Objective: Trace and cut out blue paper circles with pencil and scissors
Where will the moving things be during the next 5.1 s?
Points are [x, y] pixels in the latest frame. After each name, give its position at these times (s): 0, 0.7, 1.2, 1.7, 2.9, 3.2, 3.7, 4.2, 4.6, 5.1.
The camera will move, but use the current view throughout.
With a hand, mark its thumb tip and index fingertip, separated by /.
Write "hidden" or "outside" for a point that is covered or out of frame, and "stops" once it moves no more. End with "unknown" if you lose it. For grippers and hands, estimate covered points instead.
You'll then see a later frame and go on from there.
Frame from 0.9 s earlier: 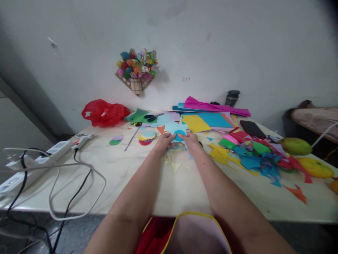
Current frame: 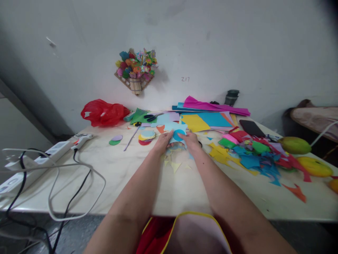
bright blue paper circle: [179, 135] [179, 135] [177, 133] [177, 133] [178, 129] [177, 130] [174, 129] [171, 129] [169, 129] [167, 128]
pale blue paper sheet: [174, 127] [173, 126] [170, 123] [170, 122] [173, 119] [172, 119] [170, 118] [167, 120] [166, 121] [164, 121]
black-handled scissors: hidden hidden hidden [200, 144] [200, 144] [200, 144] [196, 142] [191, 140] [192, 138] [192, 133]
left hand: [174, 131]/[173, 139] [176, 134]/[172, 141] [174, 133]/[169, 139] [174, 132]/[172, 136] [178, 133]/[179, 134] [177, 133]/[177, 131] [174, 132]/[173, 130] [171, 131]/[169, 134] [170, 130]/[166, 134] [167, 130]/[162, 133]
right hand: [178, 133]/[180, 135] [178, 133]/[181, 135] [178, 133]/[186, 138] [178, 133]/[186, 138] [180, 130]/[184, 135] [178, 131]/[183, 136] [178, 131]/[179, 132] [195, 143]/[195, 140] [195, 139]/[195, 138] [188, 132]/[188, 131]

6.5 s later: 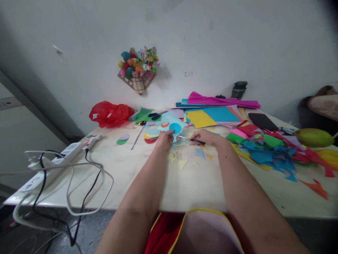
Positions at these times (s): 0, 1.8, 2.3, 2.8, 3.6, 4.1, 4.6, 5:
bright blue paper circle: [175, 128] [181, 134] [182, 136] [184, 140] stops
pale blue paper sheet: [172, 121] [179, 122] [186, 128] [189, 131] [193, 136] stops
black-handled scissors: [192, 140] [190, 130] [192, 126] [192, 129] stops
left hand: [174, 130]/[170, 132] [180, 136]/[177, 138] [181, 138]/[176, 140] [182, 141]/[178, 142] stops
right hand: [190, 144]/[191, 143] [188, 136]/[186, 130] [198, 132]/[193, 126] [202, 129]/[194, 127] [203, 128]/[195, 127] [202, 131]/[197, 128] stops

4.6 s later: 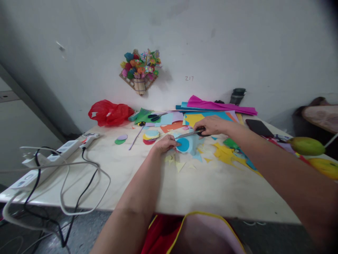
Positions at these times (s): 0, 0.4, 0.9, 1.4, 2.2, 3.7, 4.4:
bright blue paper circle: [183, 145] [183, 145] [179, 136] [170, 128] [173, 127] stops
pale blue paper sheet: [192, 140] [192, 139] [182, 126] [171, 119] [173, 118] [173, 121] [171, 121]
black-handled scissors: [192, 133] [192, 133] [203, 117] [193, 135] [184, 139] stops
left hand: [181, 146]/[176, 146] [181, 145]/[175, 147] [177, 137]/[176, 138] [170, 131]/[167, 131] [174, 130]/[173, 129] stops
right hand: [201, 136]/[195, 132] [201, 135]/[195, 132] [199, 120]/[203, 120] [189, 134]/[192, 138] [181, 139]/[182, 142] [178, 139]/[180, 143] [177, 139]/[179, 143]

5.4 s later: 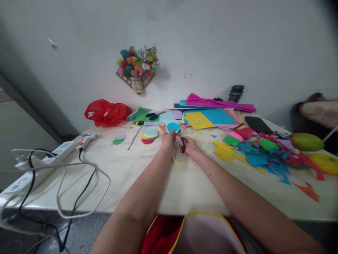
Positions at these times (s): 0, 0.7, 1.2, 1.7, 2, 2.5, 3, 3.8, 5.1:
pale blue paper sheet: [170, 121] [169, 121] [168, 122] [167, 122] [167, 122] [168, 123] [171, 127] [175, 134] [177, 137]

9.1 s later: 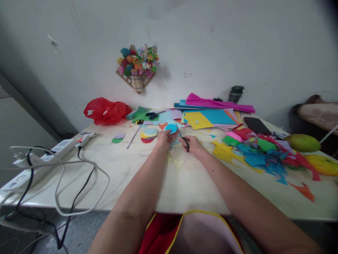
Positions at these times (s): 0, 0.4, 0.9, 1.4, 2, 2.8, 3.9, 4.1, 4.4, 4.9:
pale blue paper sheet: [176, 138] [176, 138] [177, 139] [178, 139] [178, 139] [180, 132] [181, 126] stops

